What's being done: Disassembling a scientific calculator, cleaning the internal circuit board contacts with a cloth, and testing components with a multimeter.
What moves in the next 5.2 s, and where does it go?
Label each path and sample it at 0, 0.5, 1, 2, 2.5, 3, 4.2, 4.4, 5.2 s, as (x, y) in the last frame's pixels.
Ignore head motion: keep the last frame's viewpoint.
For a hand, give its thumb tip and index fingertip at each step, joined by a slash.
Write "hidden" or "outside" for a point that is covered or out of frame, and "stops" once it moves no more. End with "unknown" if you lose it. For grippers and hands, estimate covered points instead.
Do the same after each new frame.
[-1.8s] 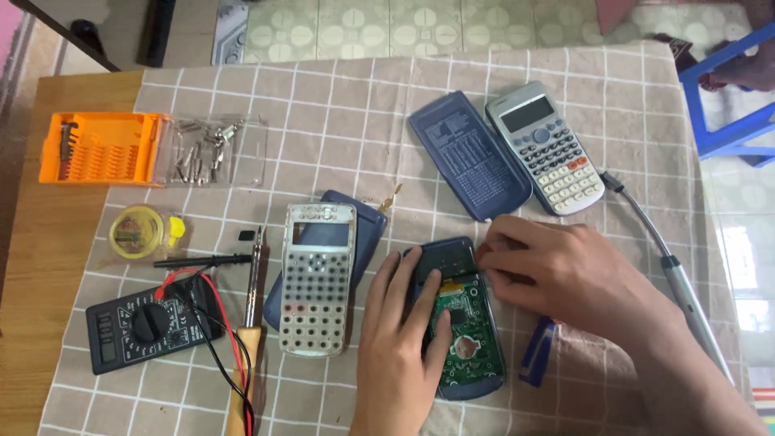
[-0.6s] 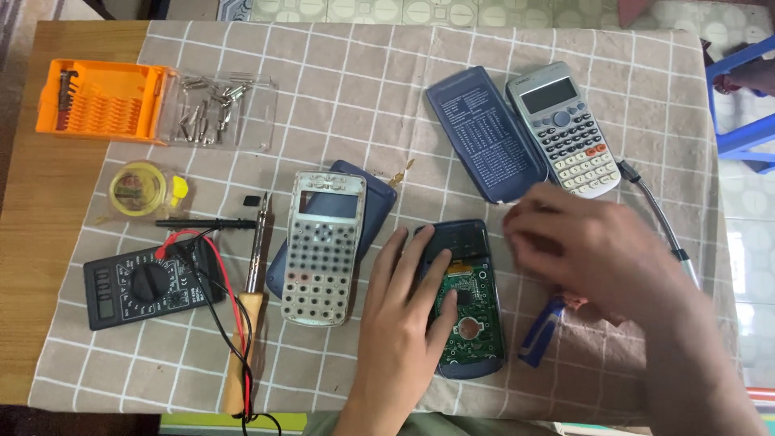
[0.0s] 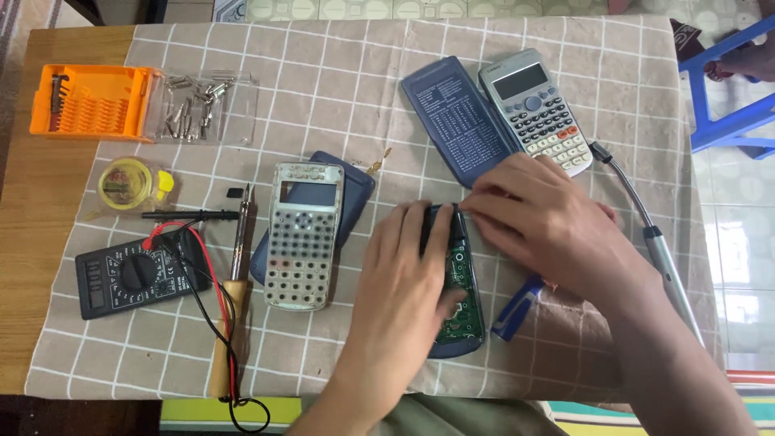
black multimeter test probe: (189, 216) (189, 216) (189, 216) (189, 216) (189, 216) (189, 216) (662, 197) (631, 199) (524, 206)
black digital multimeter: (142, 271) (142, 271) (142, 271) (154, 271) (159, 267) (149, 269) (148, 267) (147, 266) (147, 279)
left hand: (465, 294)/(445, 204) (417, 230)/(434, 215) (296, 312)/(279, 242) (164, 305)/outside (167, 298)/outside (167, 303)/outside (151, 314)/(50, 283) (151, 316)/(53, 279) (410, 317)/(441, 212)
right hand: (472, 221)/(465, 206) (489, 213)/(487, 201) (490, 205)/(481, 203) (157, 259)/(146, 260) (147, 254)/(163, 251) (153, 202)/(170, 197) (596, 237)/(598, 230) (627, 216)/(628, 187) (502, 201)/(525, 203)

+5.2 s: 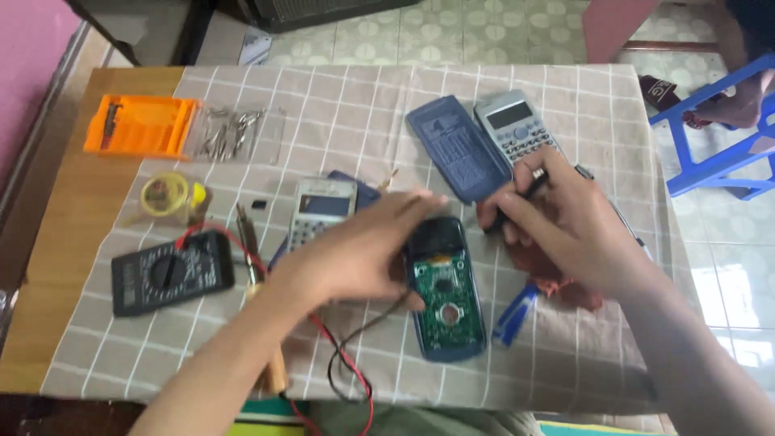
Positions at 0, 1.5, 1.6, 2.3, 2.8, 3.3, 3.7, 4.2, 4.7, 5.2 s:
black multimeter test probe: (518, 199) (486, 233) (485, 234) (482, 233) (484, 226) stops
left hand: (417, 305)/(447, 210) (421, 300)/(432, 193) (419, 301)/(432, 195) (421, 299)/(434, 196) (421, 292)/(431, 204) (417, 288)/(433, 208) (414, 288)/(428, 212) (415, 286)/(431, 217) (414, 283)/(431, 230) unknown
right hand: (500, 195)/(519, 196) (476, 240)/(476, 229) (474, 239)/(476, 229) (471, 239)/(471, 227) stops

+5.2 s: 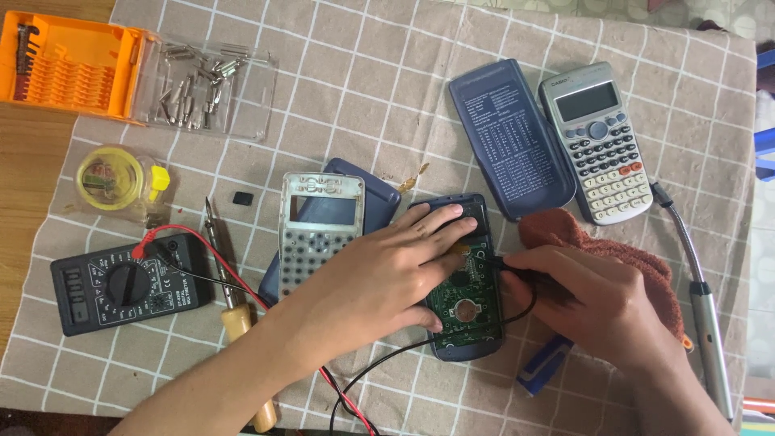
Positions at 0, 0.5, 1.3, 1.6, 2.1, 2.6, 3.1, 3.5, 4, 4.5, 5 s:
black multimeter test probe: (533, 274) (554, 282) (539, 288) (538, 289) (537, 288) (540, 290) stops
right hand: (511, 280)/(509, 262) (554, 294)/(523, 264) (516, 281)/(503, 264) (516, 285)/(501, 265) (511, 289)/(498, 268) (513, 290)/(500, 269) (511, 292)/(494, 268) (512, 291)/(497, 268) (513, 292)/(498, 269) (514, 292)/(499, 272) (509, 297)/(495, 276)

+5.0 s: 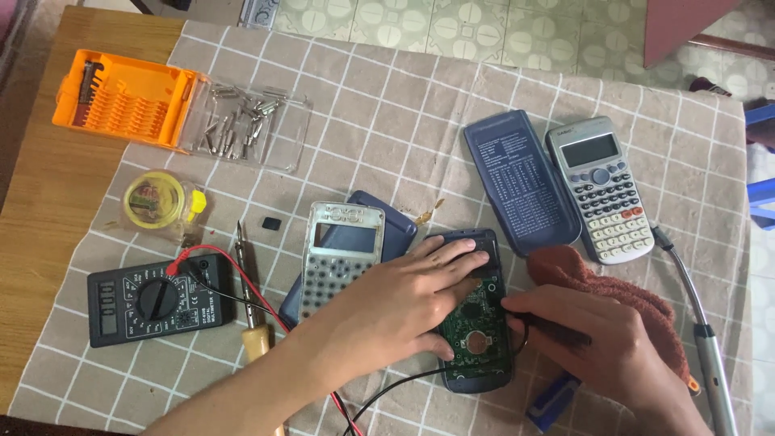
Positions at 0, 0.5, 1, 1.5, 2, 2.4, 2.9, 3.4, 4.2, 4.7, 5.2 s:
left hand: (446, 358)/(468, 287) (449, 358)/(471, 281) (447, 360)/(466, 286) (447, 359)/(469, 282) (446, 360)/(465, 286) (449, 361)/(467, 286) (447, 360)/(470, 283) (447, 359)/(470, 281) (445, 357)/(464, 279) (444, 355)/(453, 294) (443, 359)/(457, 293)

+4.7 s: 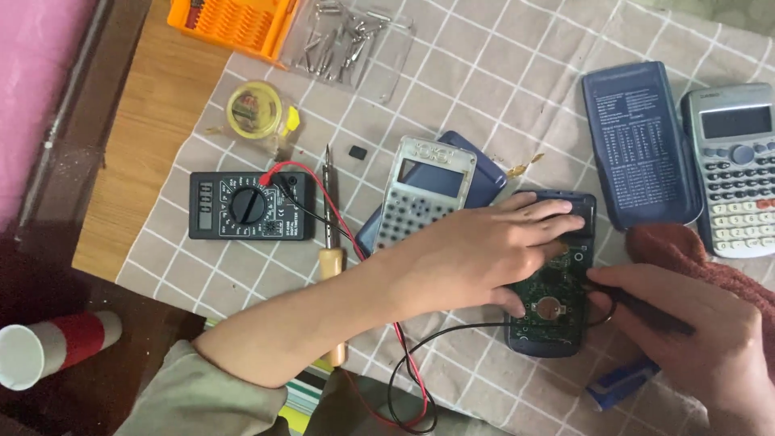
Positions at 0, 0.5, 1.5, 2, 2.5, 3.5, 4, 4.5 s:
left hand: (512, 314)/(534, 257) (511, 318)/(539, 256) (513, 316)/(558, 248) stops
right hand: (609, 300)/(598, 275) (621, 299)/(606, 275) (609, 303)/(602, 277) (607, 300)/(601, 275) (603, 302)/(597, 274) (598, 308)/(592, 276) stops

